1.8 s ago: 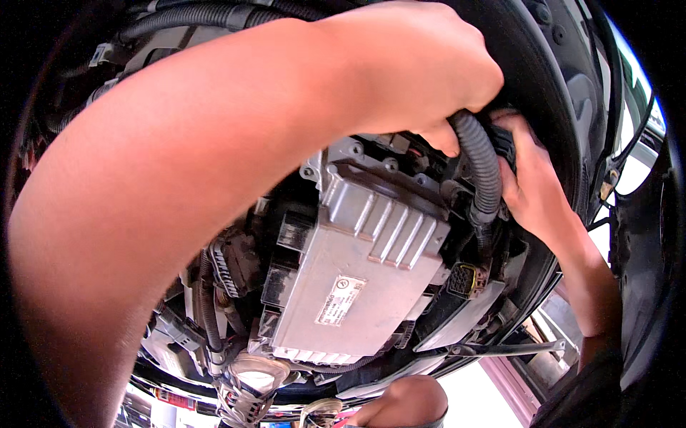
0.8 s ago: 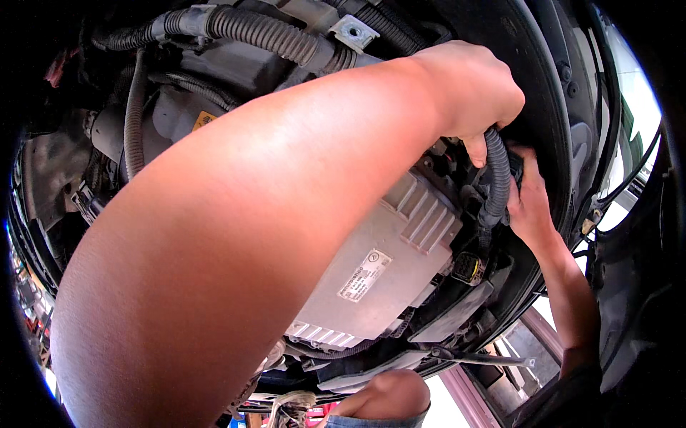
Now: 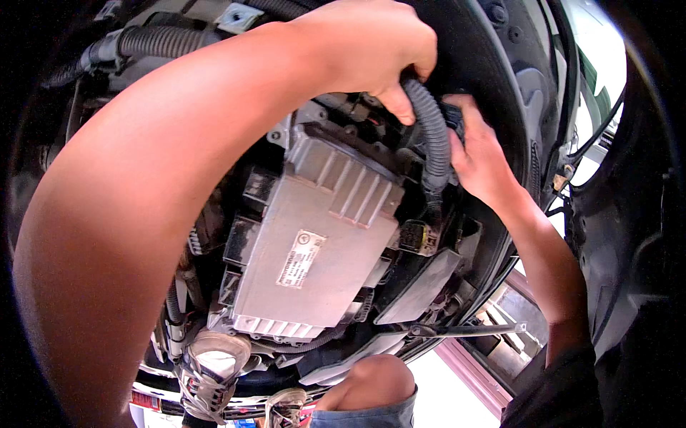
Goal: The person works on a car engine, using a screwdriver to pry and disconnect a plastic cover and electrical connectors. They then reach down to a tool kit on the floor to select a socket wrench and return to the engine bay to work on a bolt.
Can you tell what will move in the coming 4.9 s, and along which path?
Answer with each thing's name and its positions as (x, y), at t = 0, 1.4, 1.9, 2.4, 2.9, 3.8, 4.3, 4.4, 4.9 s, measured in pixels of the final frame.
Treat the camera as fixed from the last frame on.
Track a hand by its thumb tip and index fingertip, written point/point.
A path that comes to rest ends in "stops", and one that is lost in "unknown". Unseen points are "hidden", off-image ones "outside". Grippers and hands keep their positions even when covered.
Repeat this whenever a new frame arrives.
black plastic cable cover: (453, 118) hidden hidden (428, 86) (423, 92) (429, 74) (440, 79) (440, 78) (439, 97)
corrugated wiring harness with yellow-tabbed connector: (414, 91) (436, 120) (440, 154) (449, 202) stops
left hand: (400, 112)/(396, 76) (402, 109)/(406, 70) (375, 91)/(393, 44) (437, 127)/(430, 74) (419, 121)/(436, 69) (414, 94)/(411, 56) (440, 120)/(449, 65) (443, 118)/(446, 65) (433, 121)/(445, 75)
right hand: (442, 128)/(445, 101) (457, 126)/(443, 131) (456, 96)/(438, 102) (438, 109)/(435, 88) (453, 105)/(433, 103) (462, 99)/(433, 98) (464, 94)/(440, 93) (465, 95)/(440, 95) (451, 121)/(439, 106)

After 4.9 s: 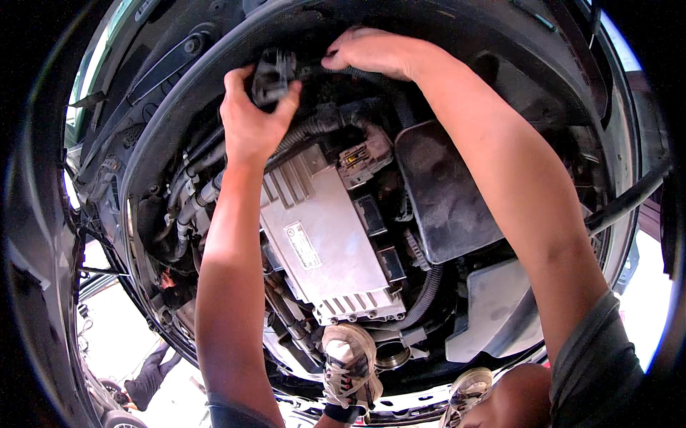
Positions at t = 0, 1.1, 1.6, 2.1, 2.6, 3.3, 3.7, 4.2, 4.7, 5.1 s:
black plastic cable cover: (274, 76) (278, 68) (275, 85) (263, 59) (294, 56) outside outside hidden hidden hidden
left hand: (297, 82)/(256, 70) (299, 72)/(269, 47) (304, 98)/(258, 64) (279, 66)/(253, 63) (311, 54)/(279, 37) outside outside outside (265, 106)/(251, 93) (260, 99)/(258, 96)
right hand: (311, 58)/(324, 49) (316, 68)/(332, 69) (321, 75)/(324, 59) (307, 88)/(324, 69) (319, 93)/(336, 82) (320, 89)/(320, 68) (319, 87)/(320, 67) (322, 84)/(323, 73) (312, 84)/(323, 52) (302, 76)/(329, 60)

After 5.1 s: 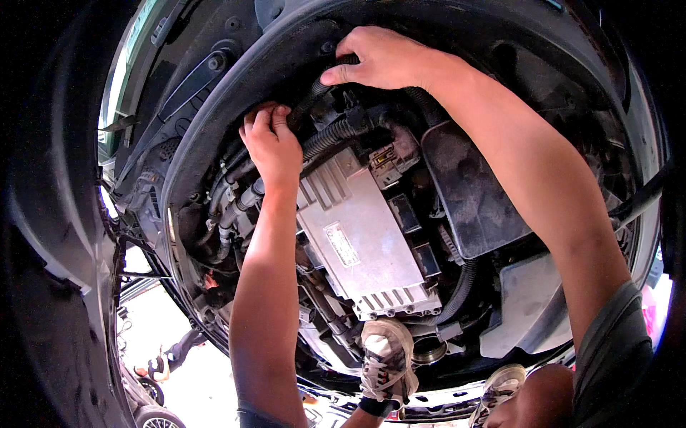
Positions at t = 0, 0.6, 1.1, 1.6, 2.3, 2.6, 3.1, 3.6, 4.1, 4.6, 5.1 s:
thick gray corrugated cable conduit: (304, 107) (323, 151) (340, 174) (321, 95) stops
left hand: (288, 109)/(285, 106) (276, 165)/(281, 184) (298, 194)/(303, 197) (287, 120)/(277, 106) (291, 107)/(285, 105) (292, 102)/(286, 98) (302, 96)/(290, 94) (215, 184)/(212, 178) (226, 166)/(226, 161) (227, 162)/(224, 157) (224, 175)/(228, 154)
right hand: (324, 85)/(349, 65) (340, 63)/(340, 61) (355, 77)/(343, 60) (354, 84)/(337, 57) (308, 75)/(338, 48) (305, 72)/(324, 53) (322, 63)/(345, 47) (323, 71)/(347, 55) (241, 155)/(251, 132) (246, 144)/(240, 130) (252, 148)/(243, 134)

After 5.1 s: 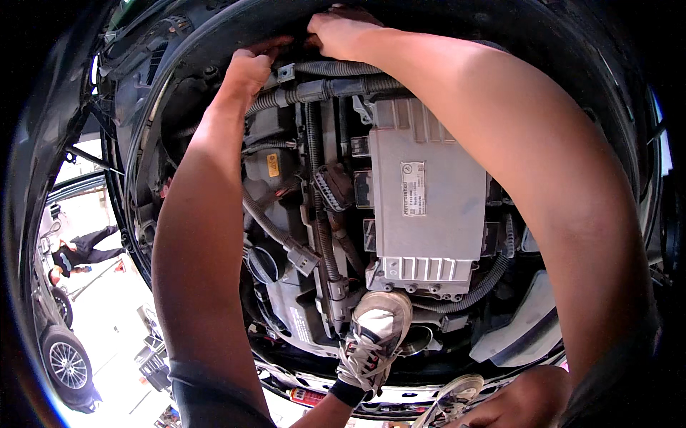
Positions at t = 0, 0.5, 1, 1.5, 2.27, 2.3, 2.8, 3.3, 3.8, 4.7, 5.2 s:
thin black corrugated cable: hidden hidden hidden hidden hidden hidden hidden hidden hidden (439, 28) (414, 24)
left hand: (270, 59)/(289, 41) (276, 53)/(287, 38) (272, 53)/(266, 39) (387, 36)/(388, 21) (397, 24)/(398, 14) (396, 25)/(398, 15) (396, 33)/(398, 23) (371, 44)/(377, 29) (362, 40)/(366, 29) (406, 22)/(404, 16) (399, 27)/(382, 19)
right hand: (318, 49)/(314, 33) (318, 38)/(314, 24) (340, 31)/(345, 22) (478, 42)/(465, 42) (457, 23)/(461, 28) (465, 26)/(466, 32) (502, 46)/(491, 51) (493, 65)/(487, 58) (489, 69)/(479, 48) (482, 21)/(475, 46) (477, 36)/(472, 37)

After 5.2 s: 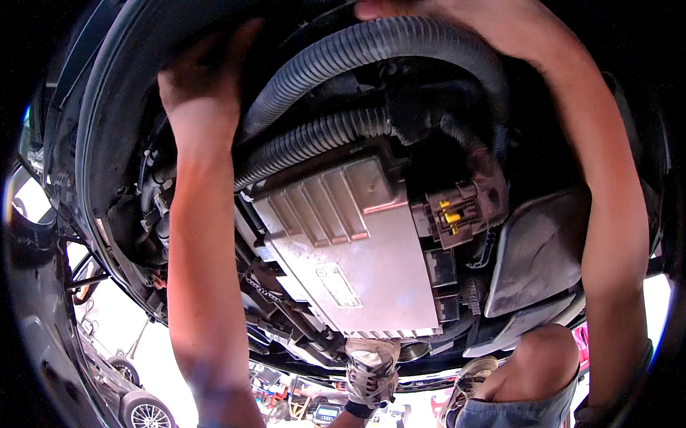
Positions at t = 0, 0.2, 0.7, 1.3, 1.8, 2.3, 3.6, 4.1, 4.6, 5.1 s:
corrugated wiring harness with yellow-tabbed connector: (316, 135) (316, 135) (316, 135) (316, 135) (326, 125) (319, 201) (328, 198) (332, 194) (328, 172) (342, 167)
thick gray corrugated cable conduit: (327, 58) (349, 85) (363, 210) (366, 256) (386, 169) (338, 228) (355, 223) (355, 219) (350, 184) (352, 159)
thin black corrugated cable: (259, 27) (234, 44) (191, 79) (191, 79) (191, 79) (191, 79) (191, 79) (191, 79) (191, 79) hidden
left hand: (253, 37)/(234, 33) (262, 69)/(242, 42) (418, 220)/(331, 182) (400, 280)/(333, 239) (305, 164)/(302, 130) (359, 226)/(333, 169) (388, 233)/(334, 176) (427, 228)/(333, 175) (444, 202)/(332, 157) (433, 182)/(324, 150)
right hand: (359, 5)/outside (362, 44)/outside (359, 53)/outside (361, 49)/outside (391, 61)/outside (385, 44)/outside (392, 32)/outside (391, 33)/(399, 1) (381, 24)/outside (369, 17)/outside

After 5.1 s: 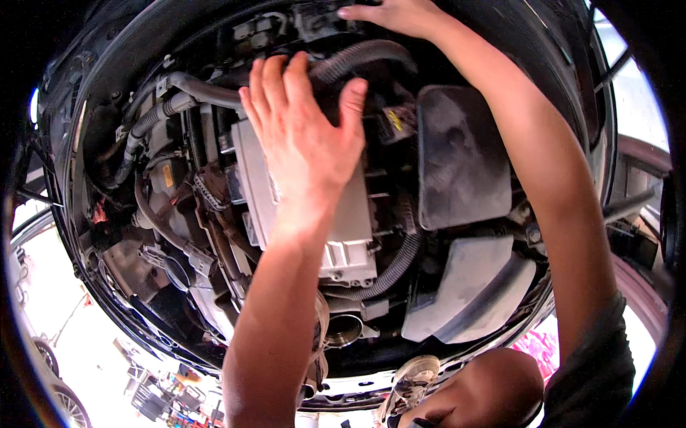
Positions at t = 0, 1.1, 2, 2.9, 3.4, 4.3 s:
left hand: (363, 80)/(304, 53) (530, 292)/(550, 281) (496, 325)/(513, 308) (441, 377)/(443, 376) (388, 413)/(382, 410) (368, 416)/(367, 416)
right hand: (345, 11)/(353, 5) (472, 366)/(482, 361) (484, 343)/(493, 347) (479, 361)/(487, 351) (448, 400)/(449, 394) (414, 426)/(419, 420)

